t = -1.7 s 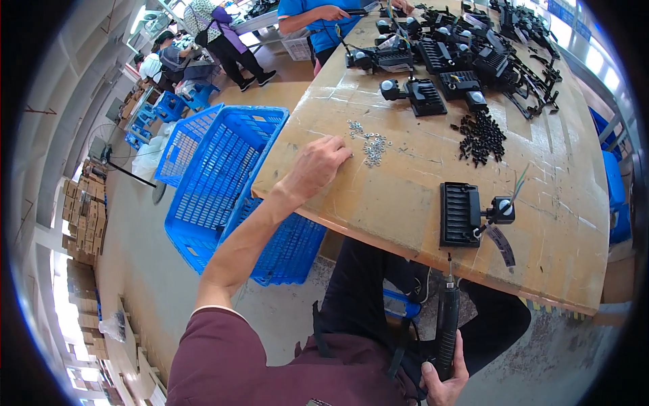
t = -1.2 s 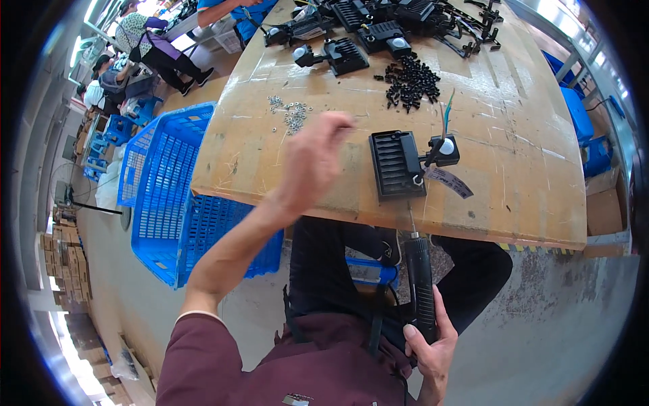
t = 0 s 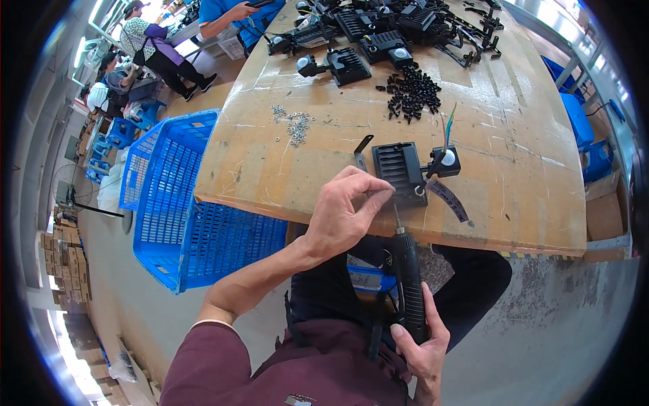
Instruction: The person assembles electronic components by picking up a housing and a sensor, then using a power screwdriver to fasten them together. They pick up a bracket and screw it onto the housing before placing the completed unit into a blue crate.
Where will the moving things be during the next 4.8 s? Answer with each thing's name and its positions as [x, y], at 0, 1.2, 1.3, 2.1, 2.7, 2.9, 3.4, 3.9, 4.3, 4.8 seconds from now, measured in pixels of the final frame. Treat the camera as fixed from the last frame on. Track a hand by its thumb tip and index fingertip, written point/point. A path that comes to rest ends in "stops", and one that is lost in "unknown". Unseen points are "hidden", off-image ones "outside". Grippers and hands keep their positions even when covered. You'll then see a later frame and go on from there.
black power screwdriver: [409, 282] [414, 284] [414, 284] [417, 288] [431, 282] [432, 283] [425, 289] [423, 298] [423, 298] [457, 273]
black floodlight housing with sensor: [400, 175] [405, 178] [404, 178] [412, 180] [413, 178] [412, 179] [410, 184] [409, 184] [408, 184] [412, 188]
left hand: [385, 197]/[386, 191] [393, 156]/[412, 140] [391, 159]/[412, 142] [402, 173]/[418, 163] [403, 174]/[419, 162] [402, 175]/[421, 162] [402, 178]/[424, 168] [402, 187]/[422, 188] stops
right hand: [392, 330]/[419, 287] [395, 327]/[427, 286] [395, 327]/[429, 286] [398, 329]/[432, 289] [420, 329]/[448, 285] [427, 327]/[448, 285] [408, 335]/[440, 288] [413, 342]/[434, 302] [407, 347]/[437, 298] [459, 317]/[462, 282]

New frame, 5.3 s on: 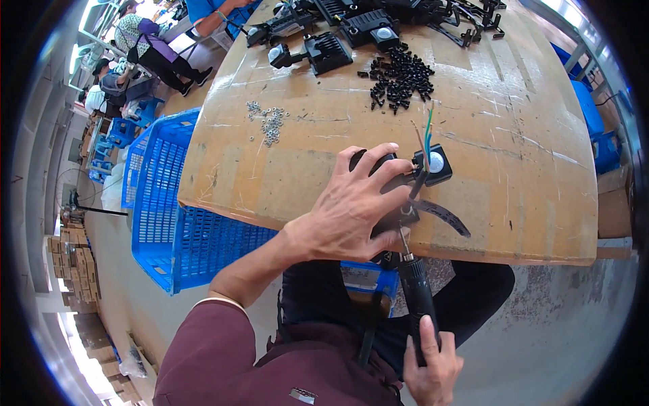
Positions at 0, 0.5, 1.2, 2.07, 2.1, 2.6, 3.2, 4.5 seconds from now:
black power screwdriver: [420, 303] [427, 315] [414, 316] [415, 309] [414, 310] [439, 305] [428, 313] [401, 317]
black floodlight housing with sensor: [390, 193] [384, 190] [385, 192] [385, 196] [384, 195] [386, 193] [390, 199] [374, 200]
left hand: [392, 232]/[408, 202] [389, 238]/[406, 213] [395, 222]/[402, 193] [403, 228]/[403, 198] [403, 229]/[403, 198] [394, 230]/[404, 203] [398, 232]/[417, 185] [383, 231]/[395, 183]
right hand: [407, 344]/[423, 313] [418, 363]/[440, 316] [393, 370]/[434, 329] [401, 349]/[441, 312] [401, 352]/[438, 313] [434, 350]/[460, 305] [417, 361]/[446, 316] [395, 356]/[445, 357]

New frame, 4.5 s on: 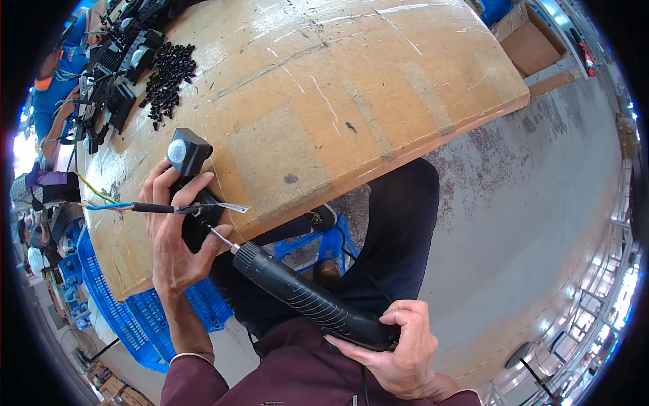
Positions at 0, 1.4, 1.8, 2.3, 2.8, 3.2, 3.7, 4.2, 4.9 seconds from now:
black power screwdriver: [307, 299] [323, 282] [345, 262] [338, 256] hidden hidden hidden [331, 189] [345, 196]
black floodlight housing with sensor: [198, 210] [190, 200] [191, 199] [201, 203] [211, 176] [204, 188] [174, 214] [171, 210] [171, 210]
left hand: [231, 229]/[207, 179] [246, 222]/[224, 174] [248, 223]/[225, 178] [247, 218]/[226, 182] [232, 204]/[223, 140] [243, 197]/[191, 169] [217, 224]/[184, 204] [158, 256]/[143, 249] [175, 125]/[176, 119]
right hand: [336, 337]/[385, 318] [358, 322]/[337, 287] [398, 303]/[360, 271] [365, 316]/[358, 251] [338, 353]/[335, 290] [331, 276]/[351, 236] [311, 267]/[334, 209] [338, 245]/[352, 192] [342, 250]/[357, 202]

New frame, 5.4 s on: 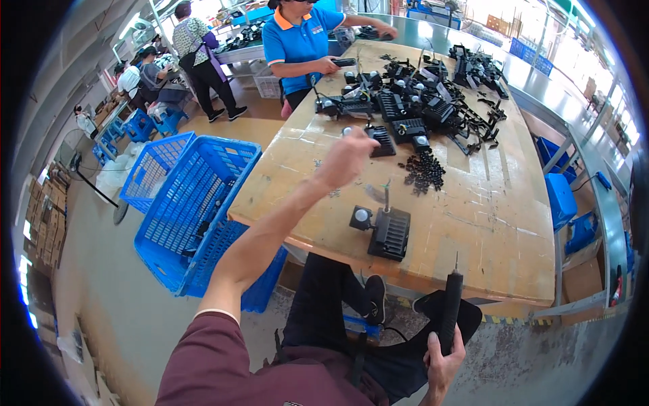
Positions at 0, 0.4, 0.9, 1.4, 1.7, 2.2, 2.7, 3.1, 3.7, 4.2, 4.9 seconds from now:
black power screwdriver: [450, 310] [363, 322] [353, 304] [351, 343] [363, 344] [371, 340] [371, 341] [387, 324] [390, 329] [398, 320] [395, 316]
small black screw: hidden hidden hidden hidden hidden [348, 275] [348, 283] [378, 262] [387, 268] [396, 260] hidden
left hand: [367, 155]/[373, 148] [303, 246]/[313, 242] [322, 265]/[329, 267] [315, 278]/[324, 282] [341, 282]/[344, 286] [340, 266]/[344, 274] [350, 274]/[351, 279] [310, 197]/[314, 188] [327, 197]/[328, 194] [368, 234]/[371, 229] [395, 251]/[398, 248]
right hand: [429, 338]/[444, 322] [362, 359]/[377, 329] [361, 358]/[374, 328] [348, 377]/[364, 343] [359, 376]/[378, 342] [362, 373]/[381, 338] [367, 372]/[383, 340] [374, 354]/[393, 328] [376, 357]/[394, 333] [383, 348]/[399, 326] [384, 346]/[394, 322]

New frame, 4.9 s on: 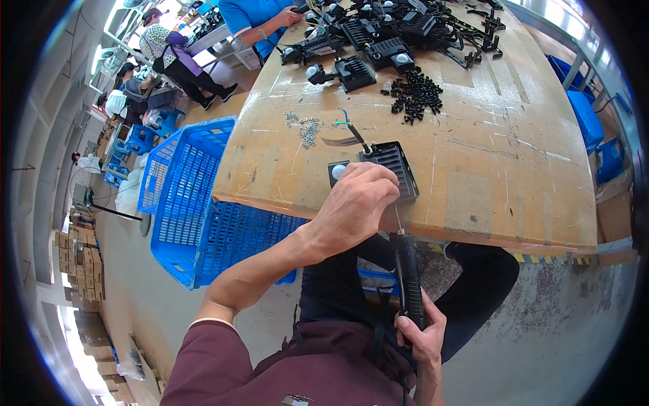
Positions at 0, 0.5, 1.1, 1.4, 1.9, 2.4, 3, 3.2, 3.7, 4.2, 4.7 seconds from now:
black power screwdriver: [408, 279] [410, 277] [424, 275] [426, 279] [430, 279] [427, 276] [452, 284] [488, 223] [531, 162] [532, 163] [552, 165]
black floodlight housing with sensor: [389, 173] [391, 171] [392, 175] [395, 177] [396, 180] [390, 177] [221, 167] [184, 212] hidden hidden hidden
black floodlight housing with sensor: [355, 73] [355, 73] [355, 73] [355, 73] [355, 73] [355, 73] [355, 73] [355, 73] [355, 73] [357, 116] [446, 193]
left hand: [389, 200]/[392, 195] [386, 204]/[394, 194] [370, 206]/[419, 183] [373, 208]/[419, 184] [386, 220]/[420, 186] [384, 218]/[417, 185] [231, 187]/[233, 149] [190, 220]/[183, 197] [326, 90]/[306, 66] [358, 93]/[388, 78] [448, 172]/[445, 122]
right hand: [396, 319]/[408, 285] [400, 316]/[413, 283] [417, 315]/[438, 275] [422, 321]/[438, 281] [424, 315]/[442, 275] [428, 313]/[433, 285] [439, 326]/[456, 289] [474, 262]/[486, 237] [520, 175]/[521, 175] [522, 171]/[522, 173] [538, 173]/[538, 171]

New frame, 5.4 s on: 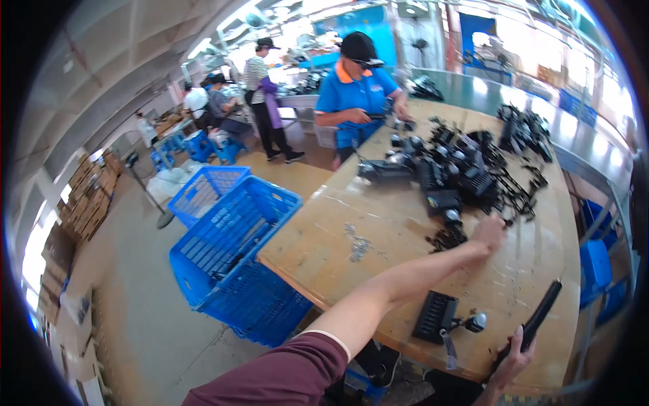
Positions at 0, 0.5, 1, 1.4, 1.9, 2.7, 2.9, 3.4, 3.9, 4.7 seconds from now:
black power screwdriver: [534, 321] [529, 312] [531, 312] [531, 311] [531, 308] [526, 329] [475, 368] [452, 379] [452, 379] hidden
black floodlight housing with sensor: [435, 317] [435, 317] [435, 317] [435, 317] [435, 317] [438, 317] [410, 305] stops
black U-shaped bracket: hidden [498, 210] [499, 216] [522, 218] [420, 255] [407, 281] [403, 288] [394, 303] stops
left hand: [495, 227]/[490, 224] [500, 203]/[497, 204] [494, 227]/[494, 224] [510, 235]/[510, 235] [429, 285]/[434, 284] [437, 342]/[458, 304] [413, 331]/[427, 290] [342, 226]/[345, 221] [417, 236]/[419, 233] [381, 333]/[382, 338]
right hand: [519, 322]/[520, 320] [516, 321]/[522, 316] [516, 322]/[523, 316] [515, 322]/[524, 314] [516, 320]/[522, 313] [513, 338]/[514, 336] [456, 389]/[467, 378] [423, 400]/[457, 385] [425, 396]/[454, 384] unknown

